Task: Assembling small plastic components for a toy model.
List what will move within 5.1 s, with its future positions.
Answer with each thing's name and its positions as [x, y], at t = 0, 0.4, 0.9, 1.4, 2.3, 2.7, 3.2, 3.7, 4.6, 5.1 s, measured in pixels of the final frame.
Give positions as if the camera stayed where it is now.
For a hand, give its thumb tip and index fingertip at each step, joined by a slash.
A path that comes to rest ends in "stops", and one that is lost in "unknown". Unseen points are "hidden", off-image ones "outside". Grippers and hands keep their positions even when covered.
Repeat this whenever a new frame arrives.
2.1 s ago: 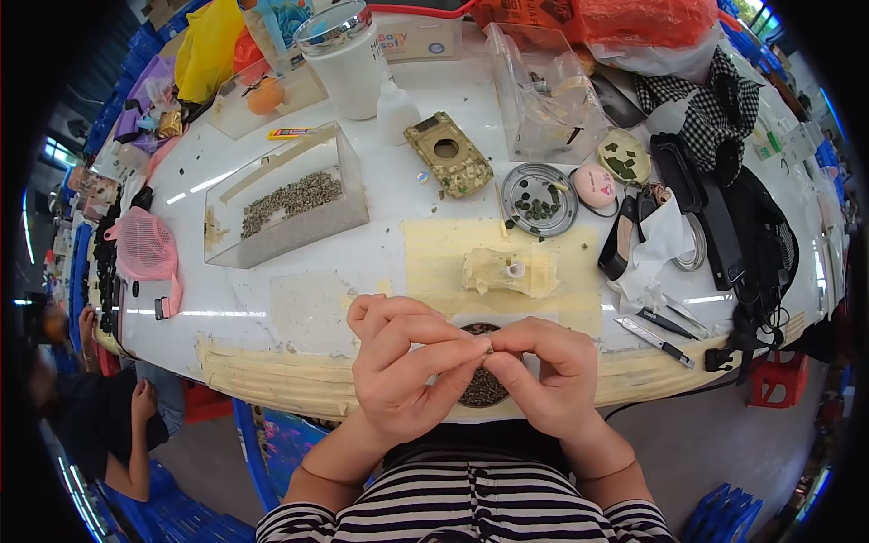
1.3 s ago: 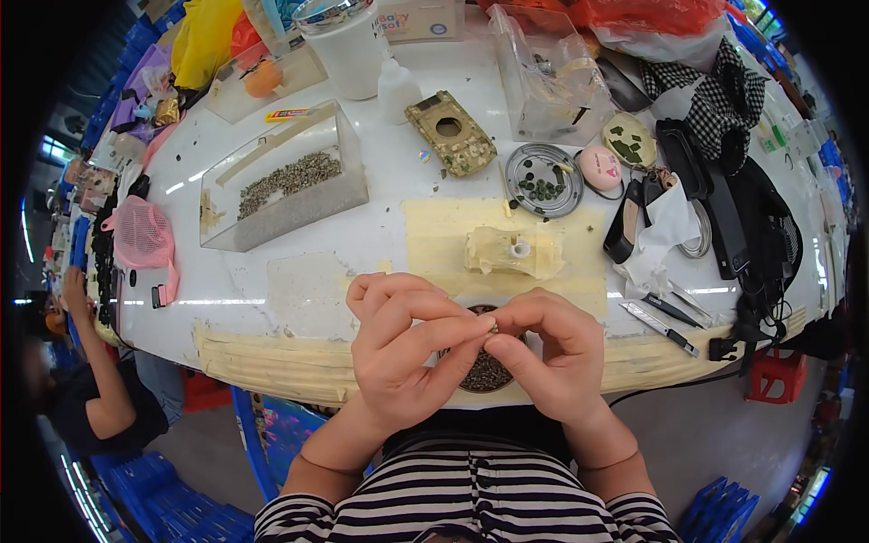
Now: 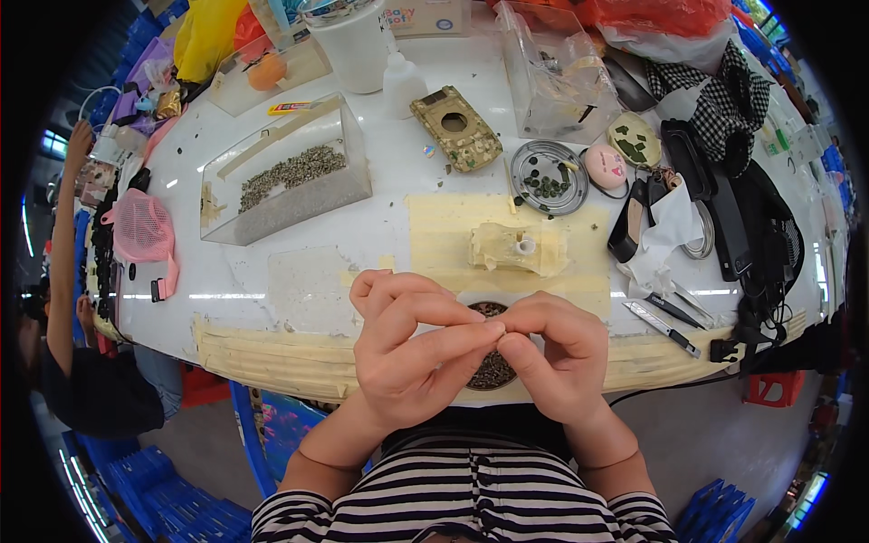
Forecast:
tiny olive plastic model part: [500, 327] [492, 319] [499, 324] [485, 309] [492, 320] [496, 330] [487, 317] [495, 319] [503, 333] [491, 319]
left hand: [485, 342]/[494, 327] [478, 329]/[485, 314] [482, 336]/[492, 324] [471, 321]/[473, 305] [478, 328]/[480, 316] [479, 335]/[485, 325] [472, 323]/[477, 308] [477, 329]/[484, 313] [482, 342]/[495, 325] [475, 323]/[479, 311]
right hand: [487, 347]/[492, 322] [488, 338]/[500, 319] [488, 343]/[490, 325] [481, 338]/[482, 316] [490, 333]/[496, 311] [489, 346]/[490, 313] [487, 337]/[492, 314] [491, 336]/[500, 315] [508, 328]/[493, 327] [490, 332]/[494, 308]

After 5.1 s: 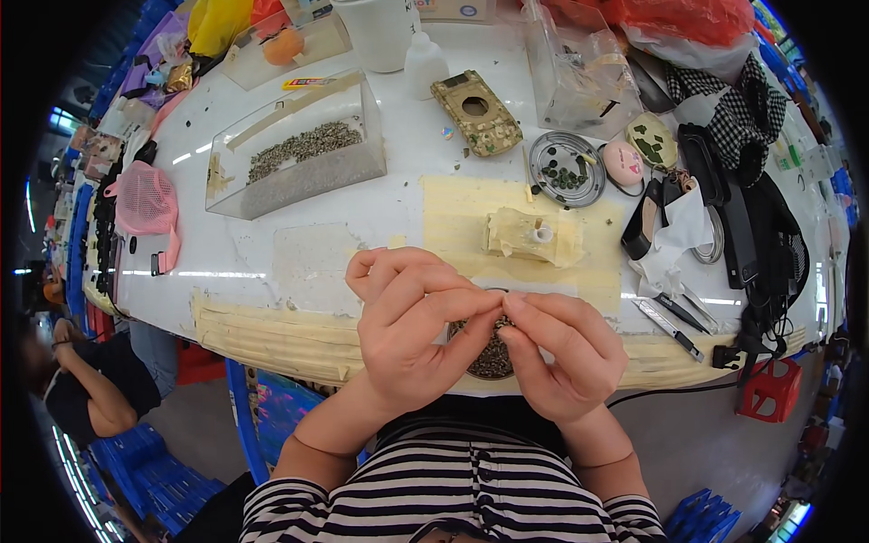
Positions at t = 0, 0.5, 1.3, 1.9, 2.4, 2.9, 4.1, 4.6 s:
left hand: [486, 310]/[493, 297] [493, 318]/[501, 306] [488, 314]/[495, 298] [488, 316]/[495, 304] [495, 325]/[505, 311] [490, 315]/[498, 303] [492, 310]/[497, 296] [488, 305]/[491, 293]
right hand: [502, 320]/[509, 295] [513, 315]/[517, 300] [497, 321]/[511, 296] [503, 322]/[513, 299] [505, 330]/[507, 306] [508, 320]/[519, 295] [507, 317]/[509, 292] [561, 279]/[570, 255]

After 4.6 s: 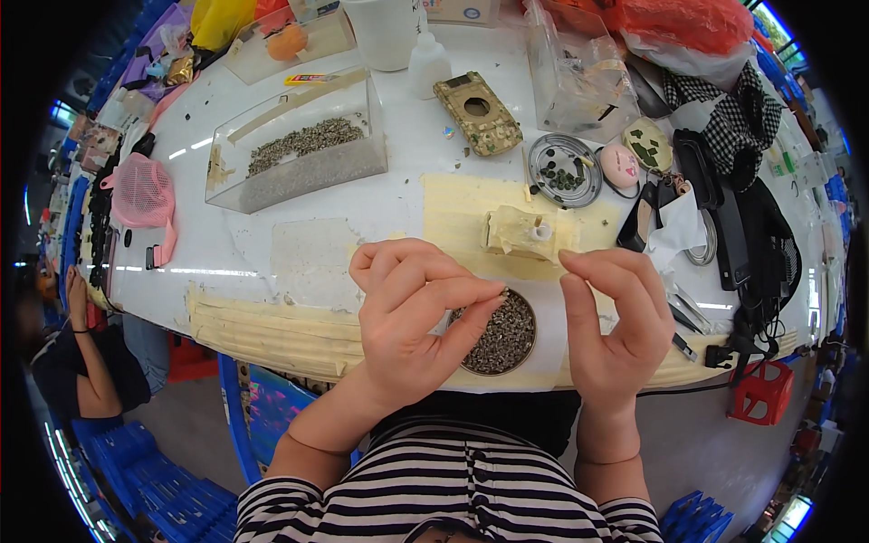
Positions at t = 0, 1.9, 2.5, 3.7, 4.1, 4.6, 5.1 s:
tiny olive plastic model part: [504, 292] hidden [495, 295] [507, 302] [504, 300] [512, 309] [504, 303]
small wooden applicator stick: [539, 221] [556, 259] [559, 233] stops
right hand: [560, 276]/[570, 252] [552, 267]/[566, 265] [548, 256]/[564, 238] [502, 309]/[512, 290] [495, 310]/[514, 290] [510, 305]/[511, 306] [500, 311]/[507, 287]

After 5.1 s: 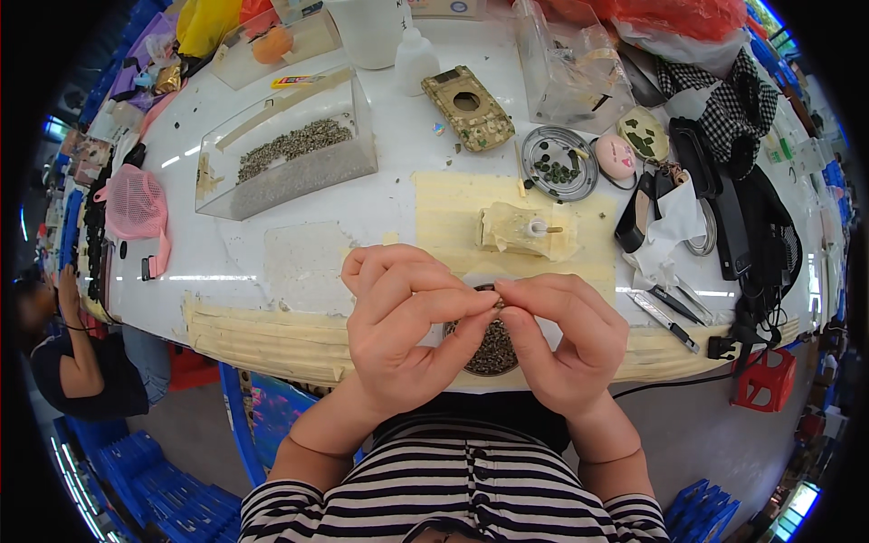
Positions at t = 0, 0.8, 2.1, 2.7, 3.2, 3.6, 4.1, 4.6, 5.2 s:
right hand: [496, 311]/[502, 286] [496, 311]/[505, 291] [488, 316]/[495, 293] [498, 312]/[507, 290] [497, 315]/[501, 287] [497, 310]/[509, 294] [511, 304]/[500, 300] [499, 311]/[516, 301] [497, 312]/[508, 289]

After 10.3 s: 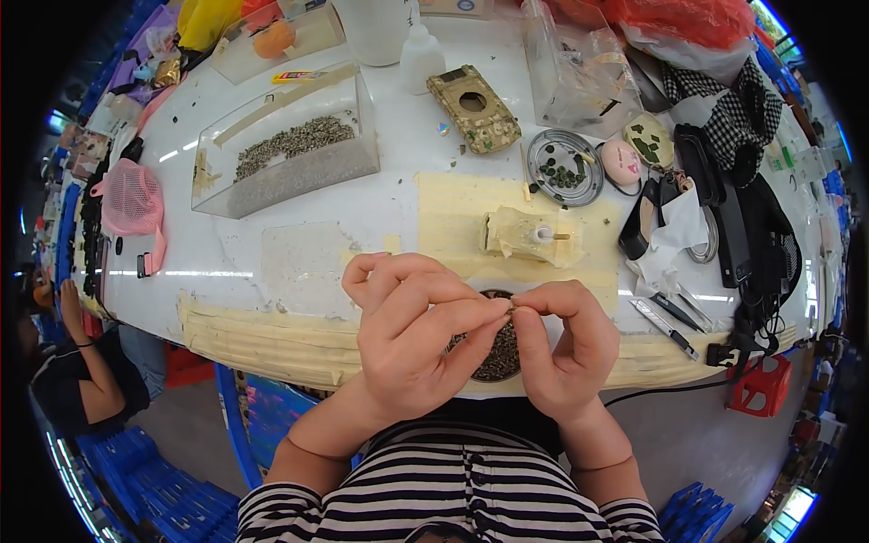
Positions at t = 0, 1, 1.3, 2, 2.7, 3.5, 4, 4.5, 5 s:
tiny olive plastic model part: [512, 308] [514, 315] [513, 312] [513, 313] [497, 292] stops
small wooden applicator stick: [561, 236] [561, 236] [561, 236] [561, 236] [557, 232] [556, 270] [554, 272] [562, 271] [557, 225]
left hand: [487, 319]/[494, 307] [492, 323]/[497, 313] [490, 320]/[496, 310] [490, 320]/[495, 310] [478, 306]/[483, 295] [478, 304]/[481, 293] unknown
right hand: [507, 310]/[520, 302] [512, 310]/[514, 304] [510, 313]/[517, 303] [513, 306]/[517, 302] [563, 244]/[578, 228] [554, 275]/[566, 277] [550, 273]/[565, 277] [563, 269]/[574, 271] [568, 236]/[584, 220]

